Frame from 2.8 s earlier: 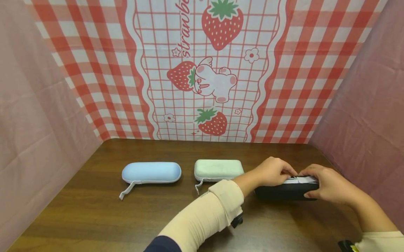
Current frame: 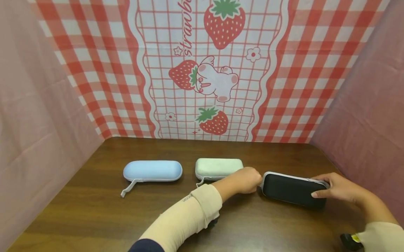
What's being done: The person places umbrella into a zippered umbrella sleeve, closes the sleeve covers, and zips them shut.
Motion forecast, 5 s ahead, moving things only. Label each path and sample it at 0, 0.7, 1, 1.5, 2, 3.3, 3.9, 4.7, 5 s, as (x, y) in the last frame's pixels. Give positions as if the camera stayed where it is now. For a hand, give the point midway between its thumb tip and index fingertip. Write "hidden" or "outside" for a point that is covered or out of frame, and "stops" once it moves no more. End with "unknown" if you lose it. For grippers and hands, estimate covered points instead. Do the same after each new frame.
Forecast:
black zippered umbrella case: (294, 190) (290, 188) (290, 187) (289, 185) (288, 185) (287, 192) (285, 195) (289, 192) (290, 193)
left hand: (257, 185) (257, 182) (257, 182) (260, 184) (267, 187) (269, 186) (271, 185) (266, 188) (264, 192)
right hand: (313, 187) (300, 186) (299, 185) (296, 183) (295, 186) (294, 189) (278, 172) (289, 171) (298, 174)

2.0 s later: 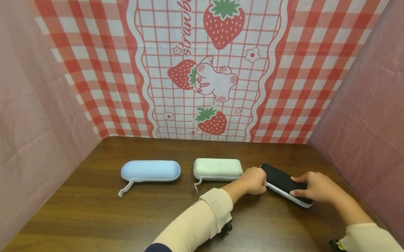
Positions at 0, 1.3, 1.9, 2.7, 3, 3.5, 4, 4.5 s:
black zippered umbrella case: (286, 185) (285, 193) (283, 195) (287, 192) (288, 193) (289, 193) (286, 193) (287, 189)
left hand: (265, 187) (267, 186) (269, 185) (264, 189) (262, 192) (262, 187) (259, 184) (254, 184)
right hand: (293, 186) (292, 190) (276, 172) (287, 171) (296, 174) (295, 184) (291, 188) (289, 186)

